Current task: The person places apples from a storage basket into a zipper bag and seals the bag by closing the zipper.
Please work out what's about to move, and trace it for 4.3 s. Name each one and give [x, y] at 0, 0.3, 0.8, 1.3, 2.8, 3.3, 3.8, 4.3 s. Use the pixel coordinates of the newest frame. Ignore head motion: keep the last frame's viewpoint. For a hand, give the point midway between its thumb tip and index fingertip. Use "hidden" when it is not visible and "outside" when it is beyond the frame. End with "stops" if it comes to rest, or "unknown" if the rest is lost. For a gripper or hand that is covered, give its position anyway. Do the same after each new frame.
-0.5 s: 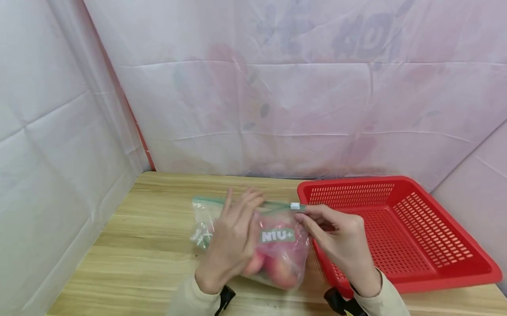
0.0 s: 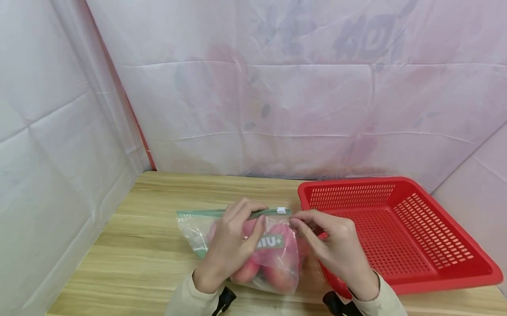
left hand: [275, 217] [281, 221] [285, 227] [283, 225] [280, 224] stops
right hand: [301, 228] [295, 233] [294, 237] [296, 236] [302, 235] stops

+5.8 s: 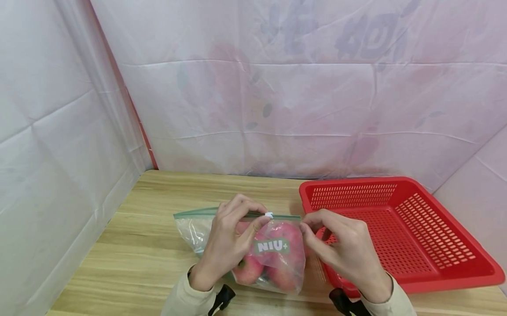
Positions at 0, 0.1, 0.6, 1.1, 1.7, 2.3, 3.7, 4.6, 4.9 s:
left hand: [278, 222] [277, 222] [275, 222] [275, 222] [274, 221] [272, 221] [267, 219] [263, 216] [262, 216]
right hand: [313, 231] [313, 232] [314, 232] [315, 232] [315, 231] [316, 231] [320, 228] [323, 227] [324, 226]

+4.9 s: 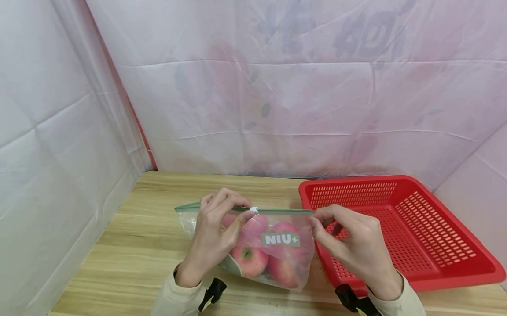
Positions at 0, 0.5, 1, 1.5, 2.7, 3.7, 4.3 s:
left hand: [261, 215] [261, 213] [261, 214] [264, 214] [258, 213] [253, 210] [251, 209]

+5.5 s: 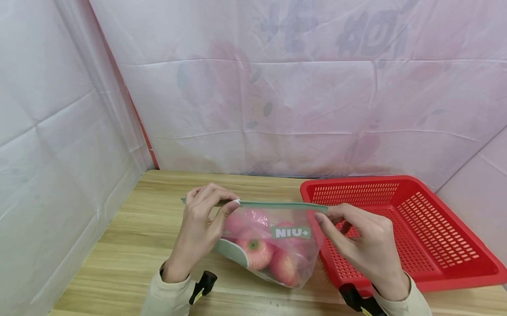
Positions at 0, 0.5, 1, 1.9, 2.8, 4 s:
clear zipper bag of apples: [261, 240] [262, 239] [264, 238] [267, 236] [269, 235] hidden
right hand: [330, 223] [332, 222] [333, 222] [338, 220] [341, 219] unknown

